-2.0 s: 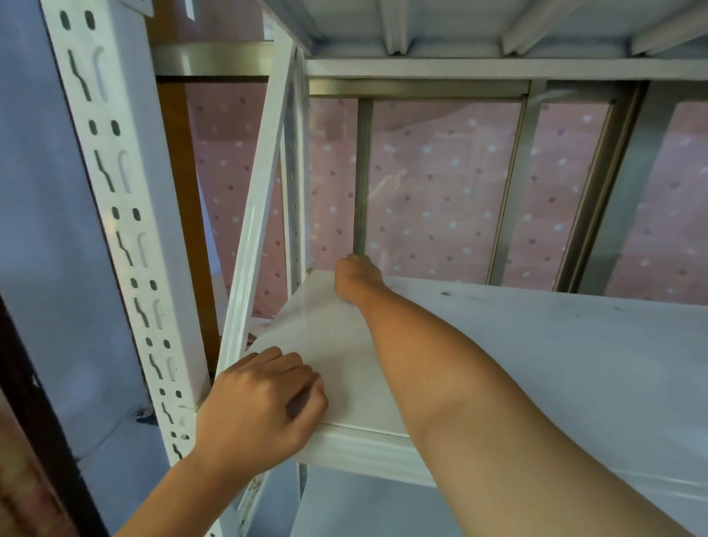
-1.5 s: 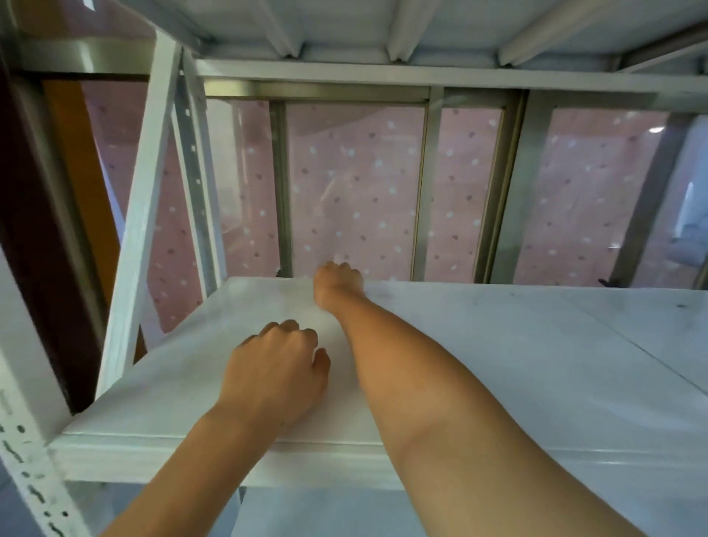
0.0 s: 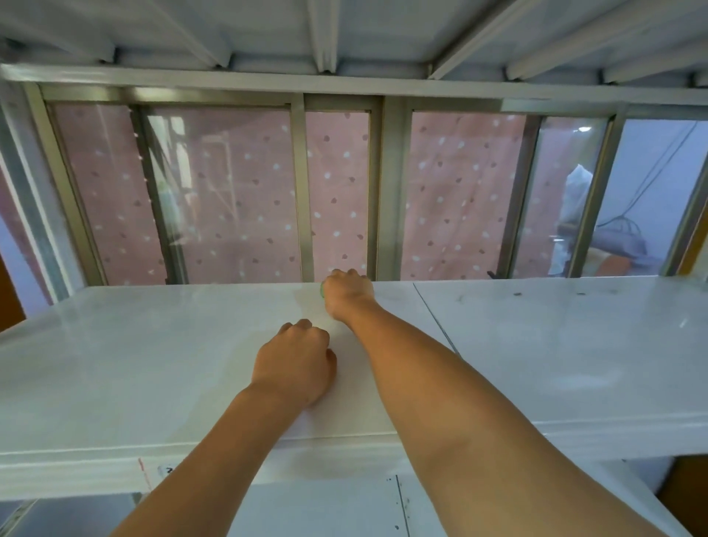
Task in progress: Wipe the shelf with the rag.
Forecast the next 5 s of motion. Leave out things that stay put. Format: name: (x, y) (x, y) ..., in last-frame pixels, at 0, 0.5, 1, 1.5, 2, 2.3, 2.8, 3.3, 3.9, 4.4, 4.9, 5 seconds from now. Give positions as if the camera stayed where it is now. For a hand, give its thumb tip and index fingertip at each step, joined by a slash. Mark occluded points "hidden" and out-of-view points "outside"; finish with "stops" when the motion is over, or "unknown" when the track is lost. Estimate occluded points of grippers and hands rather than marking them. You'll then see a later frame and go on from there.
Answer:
left hand: (325, 340)/(323, 343) (415, 335)/(417, 345) (479, 332)/(474, 345) (477, 338)/(470, 350) (534, 324)/(518, 328) (576, 325)/(551, 323) (626, 312)/(602, 321) (662, 321)/(652, 325) (643, 324)/(653, 339) (655, 320)/(660, 336) (661, 321)/(670, 334) (662, 321)/(670, 332)
right hand: (336, 296)/(332, 286) (386, 291)/(378, 288) (424, 292)/(415, 291) (477, 296)/(463, 280) (515, 292)/(498, 281) (550, 296)/(532, 280) (613, 290)/(593, 277) (656, 287)/(636, 276) outside/(700, 282) outside outside outside

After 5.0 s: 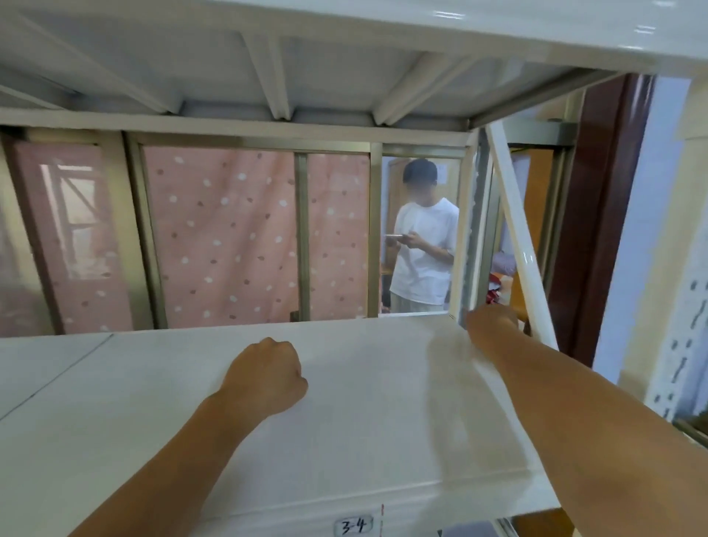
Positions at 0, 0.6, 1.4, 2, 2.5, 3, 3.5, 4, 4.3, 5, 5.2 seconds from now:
green rag: hidden hidden (474, 301) (530, 396) (554, 434) (546, 453) (515, 426) (453, 348) (433, 323) (403, 324) (414, 336)
left hand: (287, 378)/(281, 393) (288, 378)/(280, 398) (430, 353)/(427, 340) (512, 378)/(515, 375) (536, 436)/(537, 425) (534, 445)/(528, 459) (504, 424)/(503, 414) (442, 346)/(441, 345) (423, 322)/(421, 322) (394, 326)/(386, 325) (400, 339)/(392, 336)
right hand: (480, 328)/(478, 319) (461, 318)/(460, 309) (494, 309)/(482, 308) (521, 352)/(500, 369) (550, 388)/(529, 408) (577, 438)/(542, 428) (546, 412)/(520, 413) (468, 341)/(466, 340) (447, 317)/(445, 316) (416, 319)/(408, 319) (430, 328)/(413, 325)

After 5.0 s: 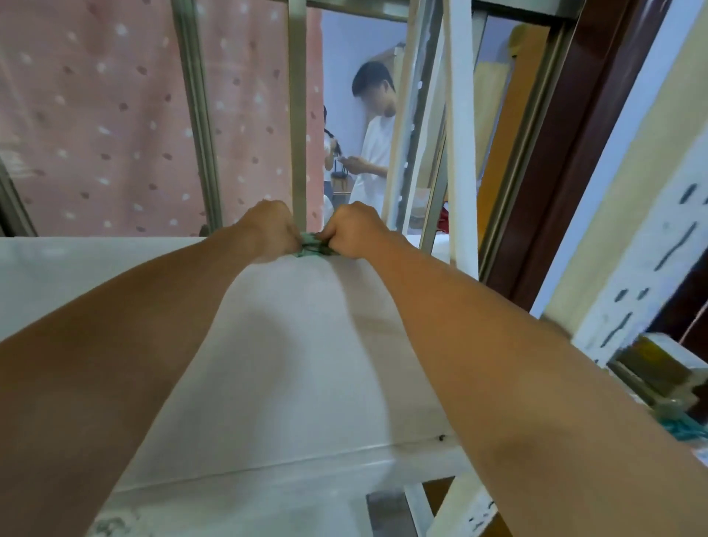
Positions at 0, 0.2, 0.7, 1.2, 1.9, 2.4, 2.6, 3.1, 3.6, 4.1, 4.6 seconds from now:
green rag: (313, 246) (318, 261) (303, 358) (191, 467) (196, 304) (217, 239) (213, 238) (142, 252) (19, 341) outside outside
left hand: (299, 248)/(293, 245) (298, 264)/(291, 260) (266, 369)/(263, 352) (143, 488)/(119, 496) (163, 305)/(160, 306) (201, 235)/(194, 237) (201, 234)/(192, 235) (120, 252)/(110, 252) outside outside outside
right hand: (328, 240)/(321, 240) (337, 252)/(319, 247) (328, 352)/(308, 329) (254, 442)/(212, 423) (228, 293)/(203, 288) (232, 230)/(222, 229) (225, 226)/(222, 226) (160, 238)/(153, 238) (47, 325)/(39, 322) outside outside

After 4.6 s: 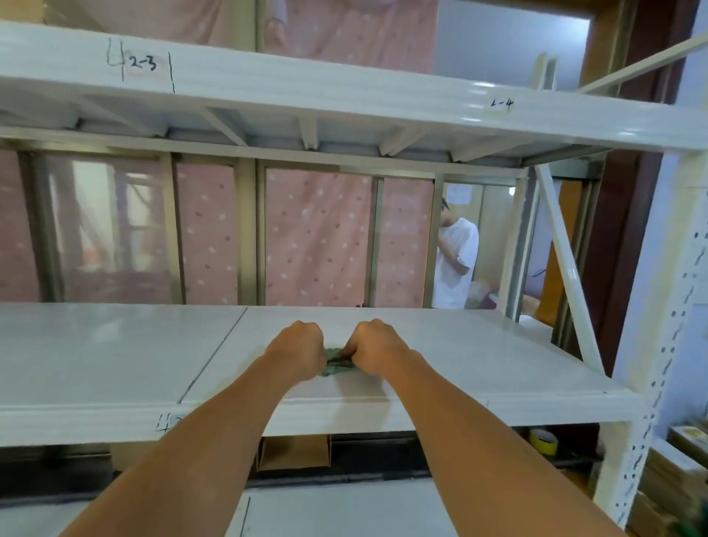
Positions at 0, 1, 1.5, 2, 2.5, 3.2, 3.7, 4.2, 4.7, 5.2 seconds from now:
green rag: (336, 362) (305, 308) (279, 320) (237, 364) (191, 395) (214, 347) (234, 317) (235, 310) (190, 318) (127, 345)
left hand: (315, 356)/(312, 352) (293, 305)/(292, 307) (264, 315)/(258, 316) (211, 359)/(206, 362) (167, 391)/(154, 394) (191, 338)/(192, 338) (218, 311)/(216, 311) (224, 305)/(221, 304) (174, 316)/(175, 310) (103, 339)/(101, 336)
right hand: (357, 351)/(342, 353) (312, 303)/(310, 302) (287, 312)/(290, 311) (251, 357)/(253, 356) (214, 380)/(216, 379) (232, 340)/(233, 340) (243, 312)/(244, 311) (241, 308)/(249, 305) (199, 316)/(208, 310) (142, 344)/(151, 343)

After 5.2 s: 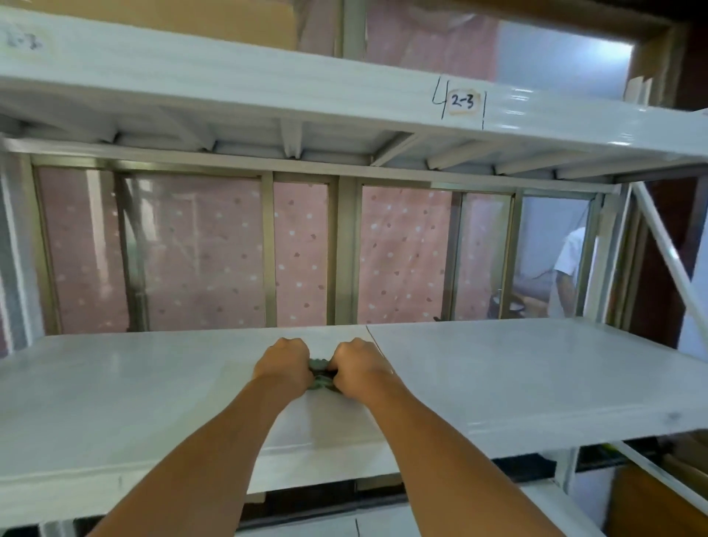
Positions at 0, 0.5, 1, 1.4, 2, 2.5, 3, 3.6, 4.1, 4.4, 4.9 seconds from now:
green rag: (321, 374) (293, 425) (268, 434) (246, 402) (245, 346) (242, 335) (193, 350) (91, 427) outside outside (35, 419)
left hand: (300, 369)/(300, 366) (263, 416)/(263, 418) (245, 422)/(238, 422) (217, 392)/(216, 389) (223, 340)/(223, 337) (225, 331)/(224, 329) (172, 348)/(172, 341) (55, 417)/(54, 415) outside outside (3, 407)/outside
right hand: (336, 372)/(334, 370) (316, 414)/(309, 412) (285, 419)/(285, 418) (268, 390)/(262, 391) (257, 340)/(254, 339) (253, 331)/(256, 328) (209, 347)/(212, 344) (114, 418)/(117, 414) (7, 462)/(13, 458) (6, 452)/(16, 448) (65, 405)/(64, 404)

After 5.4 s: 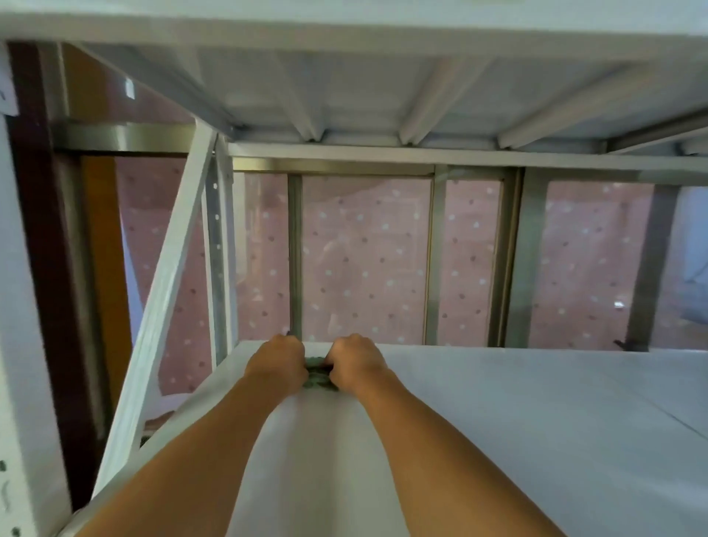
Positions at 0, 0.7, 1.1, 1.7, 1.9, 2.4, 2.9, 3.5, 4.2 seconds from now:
green rag: (317, 373) (311, 350) (268, 346) (235, 388) (217, 419) (145, 525) outside outside outside
left hand: (293, 366)/(291, 359) (293, 344)/(292, 347) (254, 347)/(249, 340) (213, 383)/(217, 371) (201, 408)/(197, 403) (116, 512)/(129, 497) outside outside outside
right hand: (335, 369)/(330, 362) (325, 347)/(326, 341) (281, 343)/(284, 339) (240, 379)/(248, 374) (220, 408)/(236, 398) (144, 506)/(174, 490) outside outside outside

